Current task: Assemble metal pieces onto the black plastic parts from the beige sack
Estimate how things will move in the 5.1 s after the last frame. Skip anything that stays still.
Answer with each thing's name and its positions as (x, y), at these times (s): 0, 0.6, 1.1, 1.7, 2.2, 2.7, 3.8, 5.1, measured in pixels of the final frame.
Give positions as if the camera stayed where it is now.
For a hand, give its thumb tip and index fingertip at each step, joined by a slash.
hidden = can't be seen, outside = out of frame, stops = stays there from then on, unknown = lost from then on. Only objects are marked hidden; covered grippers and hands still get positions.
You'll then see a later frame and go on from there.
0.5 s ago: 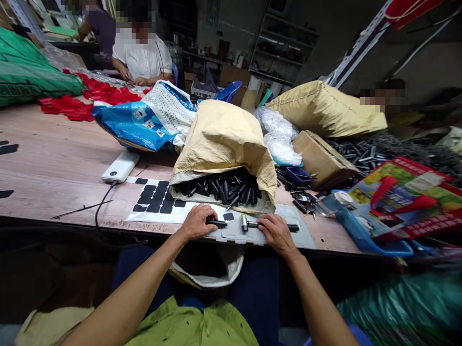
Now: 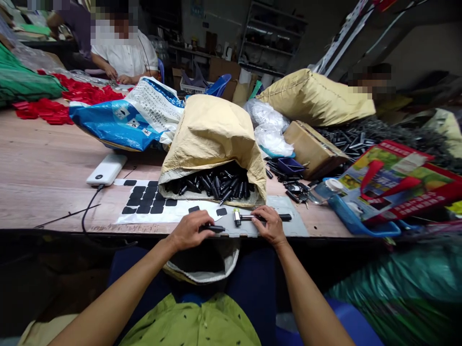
small hammer with black handle: (261, 218) (262, 217) (261, 217) (262, 218) (262, 218) (252, 234) (259, 218) (260, 217)
black plastic part: (212, 228) (214, 261) hidden hidden hidden hidden hidden hidden
black plastic part: hidden hidden hidden (215, 211) (211, 218) (212, 219) (210, 220) hidden
left hand: (213, 233)/(214, 230) (213, 263)/(217, 259) (211, 196)/(221, 192) (214, 215)/(214, 211) (214, 222)/(214, 217) (215, 224)/(215, 218) (211, 223)/(212, 218) (216, 216)/(214, 220)
right hand: (254, 217)/(251, 215) (254, 217)/(252, 215) (254, 218)/(252, 215) (254, 218)/(252, 216) (254, 217)/(253, 216) (242, 227)/(237, 215) (252, 217)/(248, 215) (252, 218)/(249, 214)

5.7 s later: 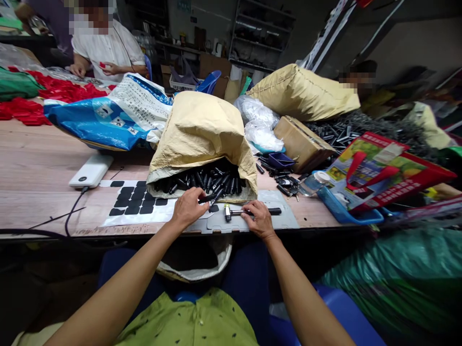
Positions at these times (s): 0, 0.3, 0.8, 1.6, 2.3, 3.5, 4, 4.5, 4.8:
small hammer with black handle: (252, 212) (252, 213) (243, 220) (251, 215) (253, 211) (254, 211) (252, 213) (245, 217) (237, 219)
black plastic part: (206, 199) (206, 215) (206, 215) (205, 216) (204, 219) hidden hidden hidden hidden
black plastic part: hidden hidden hidden hidden hidden (210, 206) (206, 214) stops
left hand: (206, 202)/(205, 199) (207, 218)/(206, 214) (208, 219)/(207, 215) (206, 219)/(205, 215) (204, 224)/(205, 220) (211, 209)/(208, 206) (207, 218)/(206, 214) stops
right hand: (243, 213)/(242, 210) (243, 213)/(242, 211) (236, 219)/(230, 212) (240, 212)/(237, 209) (245, 211)/(243, 209) (245, 212)/(243, 209) (242, 210)/(239, 208) (232, 214)/(226, 209) (226, 215)/(220, 211)

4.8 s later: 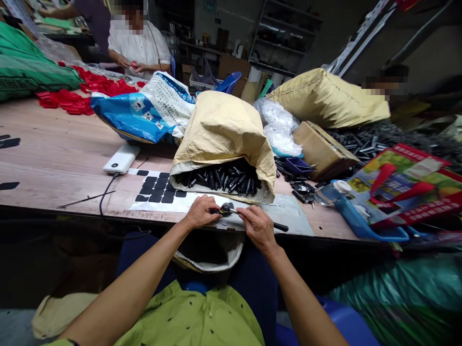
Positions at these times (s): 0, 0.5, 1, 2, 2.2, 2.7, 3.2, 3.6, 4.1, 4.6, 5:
small hammer with black handle: (254, 218) (264, 212) stops
black plastic part: (218, 211) (220, 214) (219, 215) (219, 215) (219, 215) (222, 248) hidden hidden hidden hidden hidden
black plastic part: hidden hidden hidden hidden hidden hidden hidden hidden (202, 195) (220, 208) (219, 208)
left hand: (221, 215)/(221, 212) (219, 216)/(219, 212) (217, 218)/(219, 213) (218, 219)/(219, 214) (218, 219)/(219, 214) (217, 250)/(221, 245) (214, 247)/(216, 243) (201, 183)/(202, 173) (202, 196)/(200, 192) (218, 210)/(218, 205) (219, 212)/(218, 206)
right hand: (243, 213)/(237, 209) (254, 210)/(251, 208) (255, 211)/(252, 208) (255, 213)/(252, 209) (255, 212)/(253, 209) (255, 213)/(253, 209) (255, 213)/(253, 209) (255, 213)/(254, 209) (255, 213)/(254, 209) (256, 211)/(254, 209) (255, 207)/(250, 202)

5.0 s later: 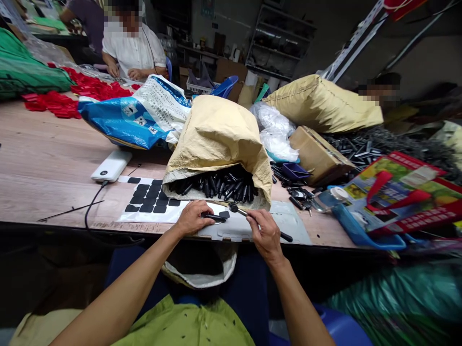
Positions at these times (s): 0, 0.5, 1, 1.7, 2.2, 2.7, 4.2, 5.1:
small hammer with black handle: (260, 222) (248, 227) (259, 221) (258, 221) (258, 221) (259, 221) (249, 222) (256, 220)
left hand: (214, 221)/(213, 215) (213, 221)/(213, 216) (212, 220)/(211, 215) (214, 221)/(213, 218) (200, 274)/(205, 266) (203, 189)/(212, 188) (213, 219)/(214, 214) (216, 221)/(213, 216)
right hand: (251, 217)/(246, 211) (237, 222)/(231, 214) (248, 217)/(245, 215) (249, 220)/(247, 217) (249, 220)/(248, 217) (249, 220)/(248, 217) (236, 216)/(231, 210) (244, 218)/(243, 216)

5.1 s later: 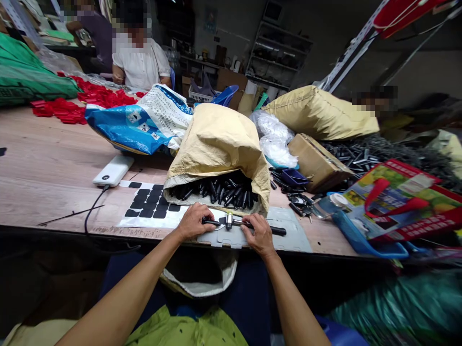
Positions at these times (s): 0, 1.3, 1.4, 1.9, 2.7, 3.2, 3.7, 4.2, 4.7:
small hammer with black handle: (256, 226) (255, 226) (256, 227) (255, 227) (255, 227) (255, 226) (252, 229) (248, 234) (254, 225)
black plastic part: hidden hidden hidden hidden (184, 194) (213, 220) stops
left hand: (216, 227)/(213, 222) (218, 221)/(212, 224) (220, 232)/(215, 232) (203, 280)/(205, 274) (189, 194)/(182, 194) (214, 224)/(213, 217) stops
right hand: (244, 224)/(243, 222) (245, 222)/(243, 221) (245, 222)/(243, 222) (244, 222)/(243, 222) (244, 222)/(244, 222) (244, 224)/(243, 222) (244, 224)/(238, 220) (236, 222)/(231, 218) (241, 218)/(237, 215)

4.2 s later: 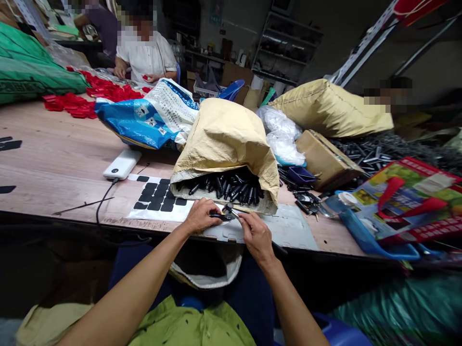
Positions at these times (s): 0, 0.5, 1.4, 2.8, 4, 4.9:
small hammer with black handle: (254, 230) (260, 222) (260, 223) (264, 222) (254, 232) (265, 224)
left hand: (221, 220)/(220, 215) (220, 221)/(219, 215) (206, 263)/(209, 257) (218, 221)/(218, 215) stops
right hand: (242, 217)/(236, 213) (247, 214)/(242, 211) (249, 220)/(248, 216) (252, 217)/(250, 215) (243, 224)/(236, 216) (254, 221)/(251, 218)

